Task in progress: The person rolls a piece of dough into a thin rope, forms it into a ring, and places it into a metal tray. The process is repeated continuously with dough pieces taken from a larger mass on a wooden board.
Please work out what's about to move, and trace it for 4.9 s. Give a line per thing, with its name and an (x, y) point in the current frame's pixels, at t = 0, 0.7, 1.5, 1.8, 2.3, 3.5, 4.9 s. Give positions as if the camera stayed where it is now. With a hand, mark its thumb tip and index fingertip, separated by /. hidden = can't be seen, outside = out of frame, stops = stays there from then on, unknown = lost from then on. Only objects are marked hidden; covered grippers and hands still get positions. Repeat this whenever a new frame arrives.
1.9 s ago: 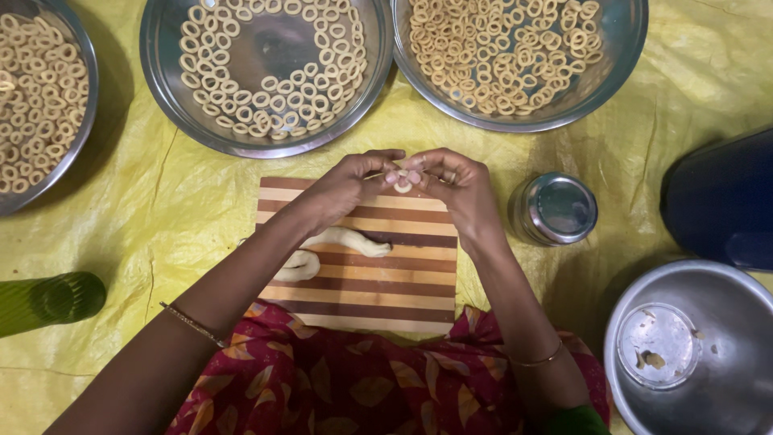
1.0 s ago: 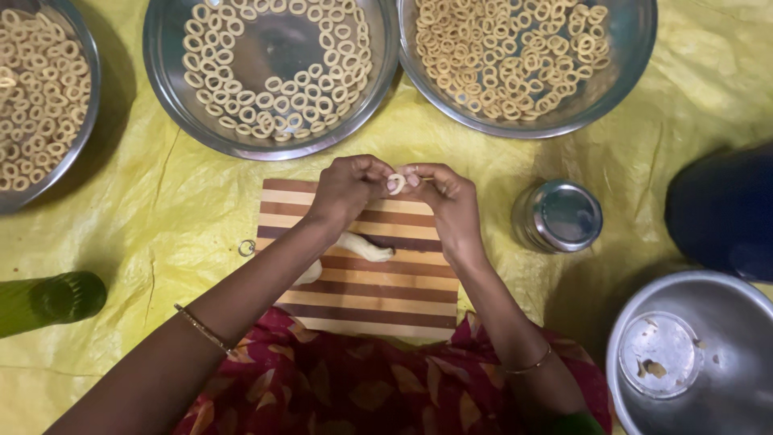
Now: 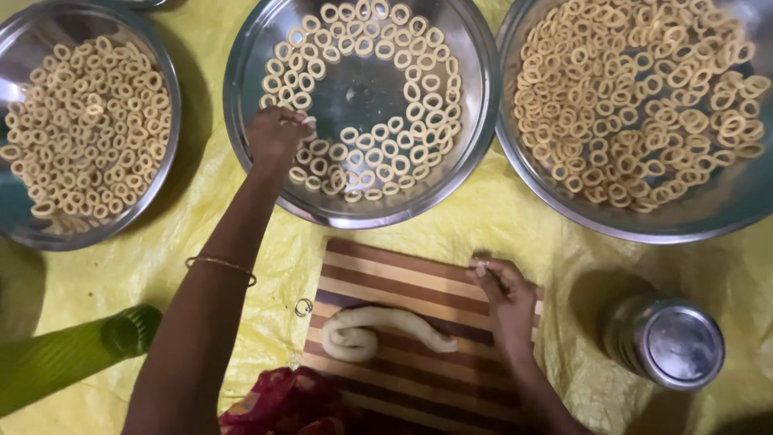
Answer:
left hand: (314, 125)/(303, 119) (315, 145)/(306, 130) (313, 126)/(317, 134) (315, 124)/(324, 123) (309, 133)/(327, 129) (420, 318)/(437, 283) (427, 308)/(452, 289)
right hand: (479, 272)/(477, 262) (479, 274)/(474, 267) (476, 275)/(471, 268) (477, 276)/(472, 269) (475, 277)/(470, 269) (454, 296)/(459, 269) (503, 292)/(503, 285)

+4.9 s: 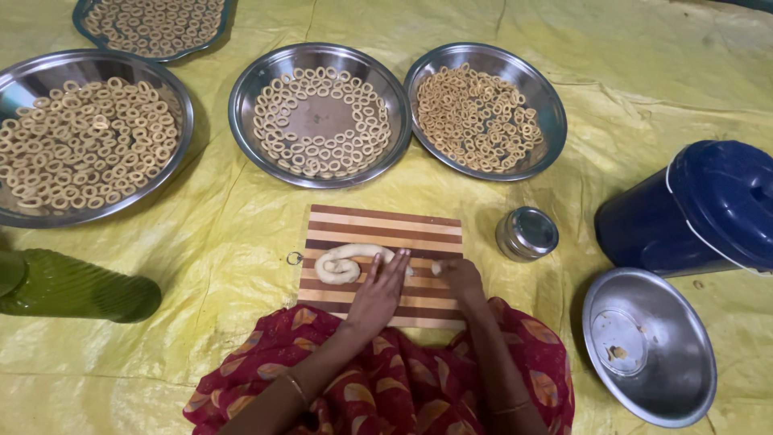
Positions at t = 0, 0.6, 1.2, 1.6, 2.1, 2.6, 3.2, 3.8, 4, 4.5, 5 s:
small dough piece (thin rope / ring): (437, 267) hidden hidden hidden hidden hidden hidden (384, 295) (374, 285) (368, 284) (378, 282)
left hand: (377, 290)/(394, 272) (352, 240)/(348, 219) (377, 256)/(395, 240) (392, 280)/(409, 245) (385, 293)/(414, 252) (366, 269)/(390, 253) (376, 268)/(400, 258) (352, 259)/(410, 261) (336, 249)/(403, 242) (332, 257)/(384, 245) (334, 250)/(399, 241)
right hand: (430, 269)/(429, 266) (384, 302)/(352, 272) (377, 246)/(406, 211) (396, 243)/(425, 215) (412, 261)/(430, 229) (401, 276)/(418, 239) (405, 256)/(419, 236) (400, 236)/(437, 207) (448, 225)/(477, 200) (388, 254)/(411, 219) (409, 234)/(417, 207)

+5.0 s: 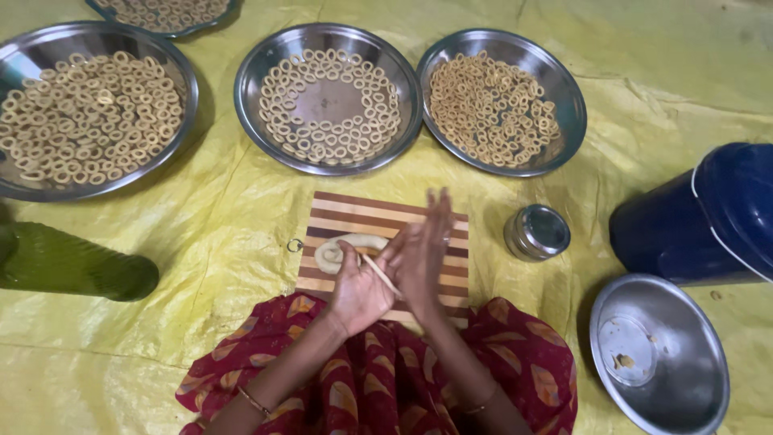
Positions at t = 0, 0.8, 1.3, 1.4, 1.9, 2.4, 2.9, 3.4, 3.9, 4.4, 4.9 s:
small dough piece (thin rope / ring): (380, 274) (380, 277) (380, 278) (380, 279) (383, 281) (386, 284) (376, 253) (413, 244) (400, 256) (397, 261) (394, 265)
left hand: (337, 239)/(405, 233) (364, 256)/(385, 237) (374, 274)/(390, 235) (364, 254)/(402, 237) (357, 253)/(402, 244) (352, 246)/(402, 240) (334, 223)/(377, 210) (379, 262)/(378, 252) (388, 271)/(392, 270) (383, 268)/(389, 258) (389, 271)/(393, 267)
right hand: (415, 226)/(425, 199) (373, 244)/(381, 205) (381, 268)/(366, 221) (404, 249)/(399, 205) (375, 252)/(383, 216) (400, 235)/(418, 207) (396, 257)/(392, 249) (413, 248)/(409, 237) (411, 249)/(407, 239) (405, 268)/(402, 257) (402, 266)/(402, 254)

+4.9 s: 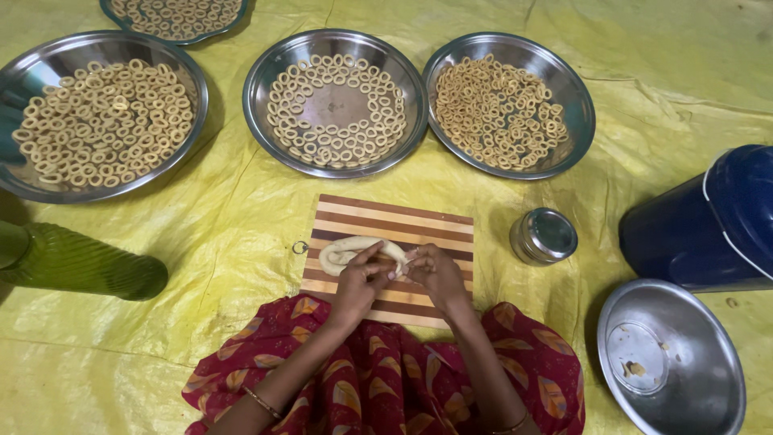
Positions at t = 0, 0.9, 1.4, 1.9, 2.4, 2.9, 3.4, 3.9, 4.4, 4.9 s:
small dough piece (thin rope / ring): (400, 268) (391, 265) (388, 261) (391, 262) (389, 262) (290, 176) (382, 93) (332, 86) (327, 100) (326, 101)
left hand: (394, 274)/(399, 270) (383, 267)/(389, 254) (387, 268)/(388, 266) (381, 262)/(386, 258) (384, 264)/(385, 265) (278, 199)/(283, 204) (363, 139)/(345, 133) (307, 127)/(299, 125) (279, 139)/(287, 136) (274, 137)/(282, 133)
right hand: (407, 270)/(407, 258) (426, 253)/(417, 240) (409, 260)/(409, 250) (405, 260)/(406, 251) (411, 258)/(413, 241) (410, 216)/(409, 200) (415, 220)/(415, 208) (411, 229)/(409, 218) (409, 234)/(408, 221) (407, 234)/(406, 222)

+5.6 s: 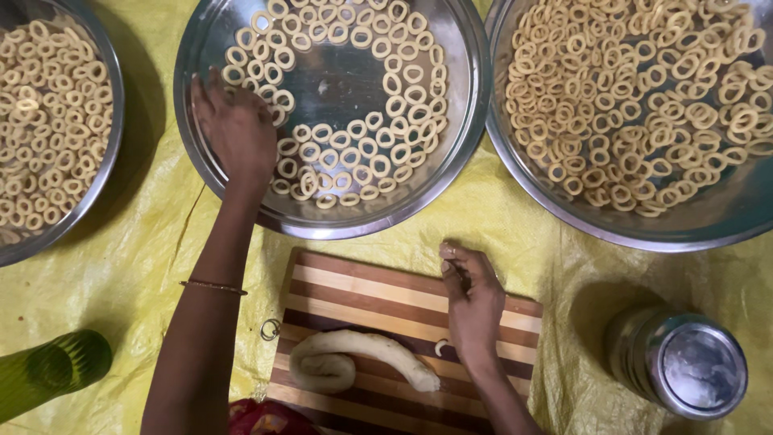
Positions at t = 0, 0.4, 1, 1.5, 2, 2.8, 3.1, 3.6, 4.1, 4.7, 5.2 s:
left hand: (259, 112)/(259, 109) (269, 112)/(263, 113) (245, 116)/(261, 103) (262, 119)/(273, 118) (265, 112)/(284, 107) (400, 269)/(424, 269) outside (406, 370)/(440, 352) (419, 352)/(447, 315) (416, 340)/(444, 312) (414, 341)/(439, 311)
right hand: (445, 266)/(445, 246) (444, 265)/(443, 249) (443, 267)/(442, 250) (444, 267)/(442, 249) (444, 269)/(441, 250) (449, 256)/(443, 244) (510, 321)/(537, 301) (486, 281)/(482, 271) (469, 319)/(471, 303) (455, 314)/(462, 300) (458, 316)/(466, 299)

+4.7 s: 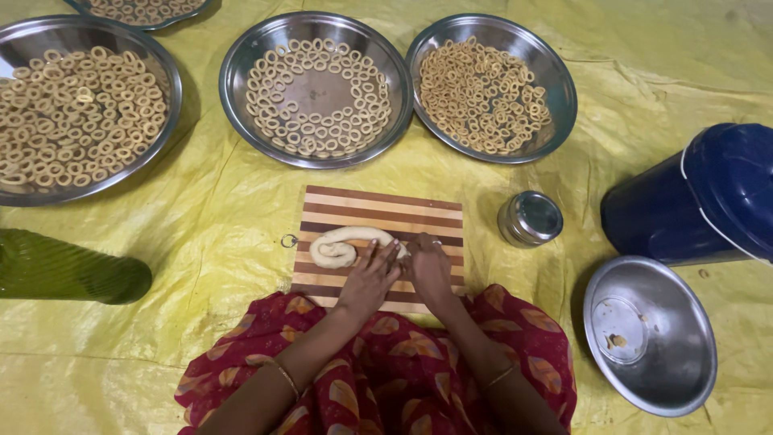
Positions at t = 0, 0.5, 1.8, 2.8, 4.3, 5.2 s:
small dough lump: (405, 254) (405, 259) (380, 252) hidden hidden hidden
left hand: (379, 285)/(397, 261) (378, 286)/(393, 261) (365, 231)/(372, 230) (371, 223)/(390, 208) (368, 238)/(389, 228) (365, 236)/(407, 226)
right hand: (405, 260)/(408, 248) (407, 266)/(410, 252) (386, 262)/(382, 249) (407, 206)/(442, 172) (409, 234)/(426, 191) (403, 236)/(434, 199)

